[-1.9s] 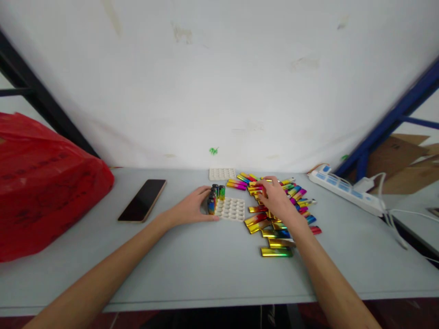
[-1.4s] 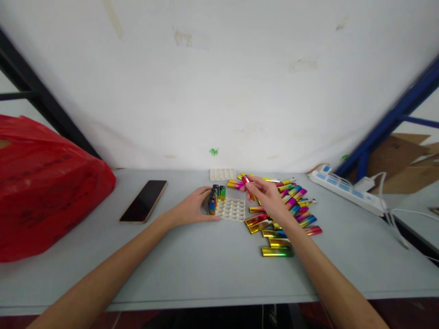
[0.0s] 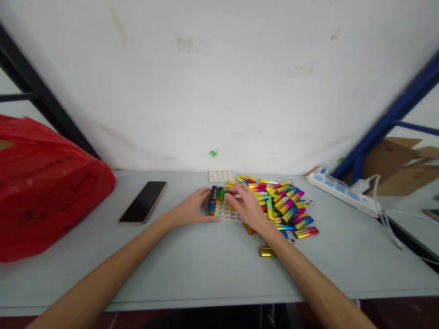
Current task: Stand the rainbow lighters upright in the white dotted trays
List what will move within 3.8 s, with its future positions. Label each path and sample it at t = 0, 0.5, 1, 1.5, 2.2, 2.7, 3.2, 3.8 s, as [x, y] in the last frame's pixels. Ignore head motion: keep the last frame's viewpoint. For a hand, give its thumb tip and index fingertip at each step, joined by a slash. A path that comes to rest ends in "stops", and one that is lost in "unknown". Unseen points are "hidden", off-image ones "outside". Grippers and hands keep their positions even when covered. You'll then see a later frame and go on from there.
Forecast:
red and gold lighter: [231, 200] [222, 198] [222, 195] stops
red and gold lighter: hidden hidden hidden [256, 188] [255, 188] [248, 190] [240, 195] [231, 200]
right hand: [223, 192]/[227, 197] [221, 197]/[221, 196] [216, 200]/[223, 203] [252, 190]/[255, 183] [249, 187]/[248, 188] [244, 181]/[245, 186] unknown

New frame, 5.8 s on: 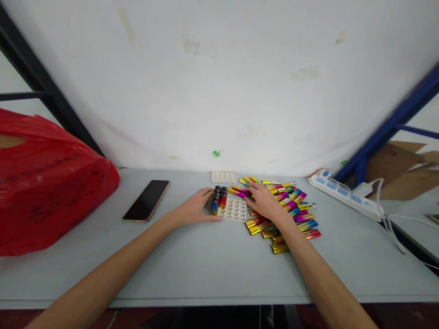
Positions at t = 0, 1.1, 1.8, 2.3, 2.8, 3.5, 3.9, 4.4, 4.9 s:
magenta and gold lighter: [241, 190] [248, 197] [235, 200] [224, 205] stops
magenta and gold lighter: [237, 193] [235, 196] [235, 196] [235, 196] [235, 196] [239, 198] [251, 186] [256, 188] [248, 195]
right hand: [244, 196]/[243, 193] [242, 178]/[249, 201] [225, 197]/[229, 204] [219, 202]/[226, 208] [239, 192]/[236, 195] [243, 198]/[245, 200] [248, 184]/[250, 187] [260, 175]/[259, 180] [233, 189]/[244, 203]

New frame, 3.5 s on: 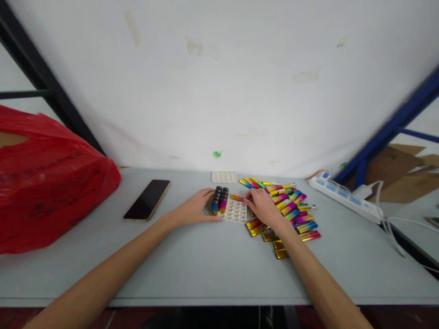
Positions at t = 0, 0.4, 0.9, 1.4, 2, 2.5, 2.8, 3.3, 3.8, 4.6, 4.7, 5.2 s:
magenta and gold lighter: [239, 198] [252, 187] [257, 189] [248, 196] [247, 197] [249, 198] [237, 207] [223, 209] stops
right hand: [244, 198]/[245, 200] [249, 185]/[250, 187] [261, 176]/[259, 181] [234, 189]/[244, 204] [234, 191]/[245, 203] [234, 192]/[247, 204] [228, 199]/[238, 210] [213, 212]/[227, 216] [250, 186]/[247, 188] [255, 188]/[256, 189] [256, 188]/[255, 188] [257, 174]/[256, 177]

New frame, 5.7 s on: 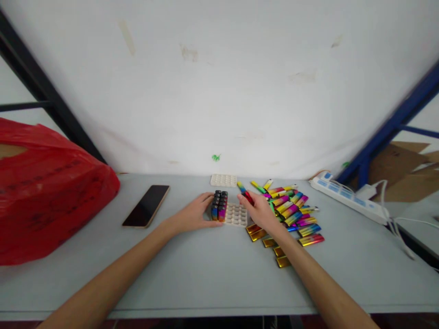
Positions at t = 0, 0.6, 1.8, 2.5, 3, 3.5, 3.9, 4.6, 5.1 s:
red and gold lighter: [249, 198] [252, 199] [231, 203] stops
blue and gold lighter: [242, 188] [242, 188] [242, 188] [243, 193] [249, 195] [252, 194] [252, 198] [249, 198] [236, 205]
right hand: [234, 193]/[246, 206] [236, 193]/[249, 205] [242, 196]/[236, 194] [253, 194]/[245, 191] [248, 186]/[249, 182] [241, 189]/[244, 197] [243, 193]/[253, 205] [238, 194]/[246, 204] [229, 199]/[243, 212]

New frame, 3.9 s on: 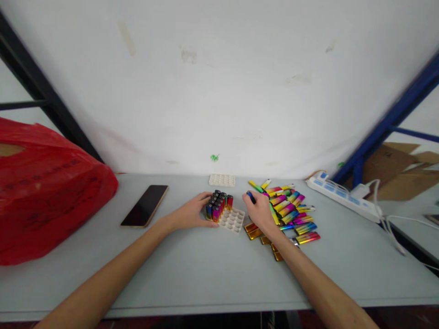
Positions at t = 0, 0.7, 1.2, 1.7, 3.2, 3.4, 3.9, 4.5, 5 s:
blue and gold lighter: [250, 197] [247, 197] [235, 204] [229, 203] stops
gold rainbow lighter: hidden hidden hidden hidden [259, 190] [258, 186] [254, 191] [251, 197] [242, 197]
right hand: [241, 193]/[251, 205] [236, 193]/[244, 204] [228, 199]/[241, 212] [222, 203]/[231, 209] [253, 193]/[255, 194] [254, 187]/[253, 189] [247, 182]/[248, 179] [239, 187]/[254, 203] [235, 192]/[242, 204]

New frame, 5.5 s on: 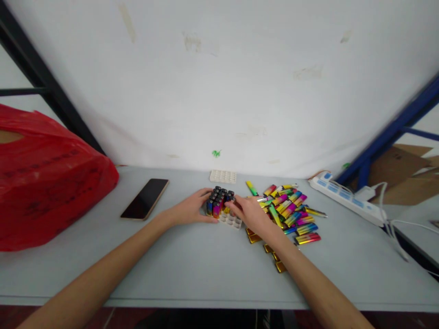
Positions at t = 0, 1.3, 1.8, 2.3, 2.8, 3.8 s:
gold rainbow lighter: hidden [254, 219] [254, 212] [249, 184] [249, 192] [234, 209]
right hand: [221, 202]/[231, 210] [258, 226]/[255, 213] [253, 216]/[251, 213] [240, 177]/[249, 187] [239, 182]/[249, 199] [225, 201]/[238, 213]

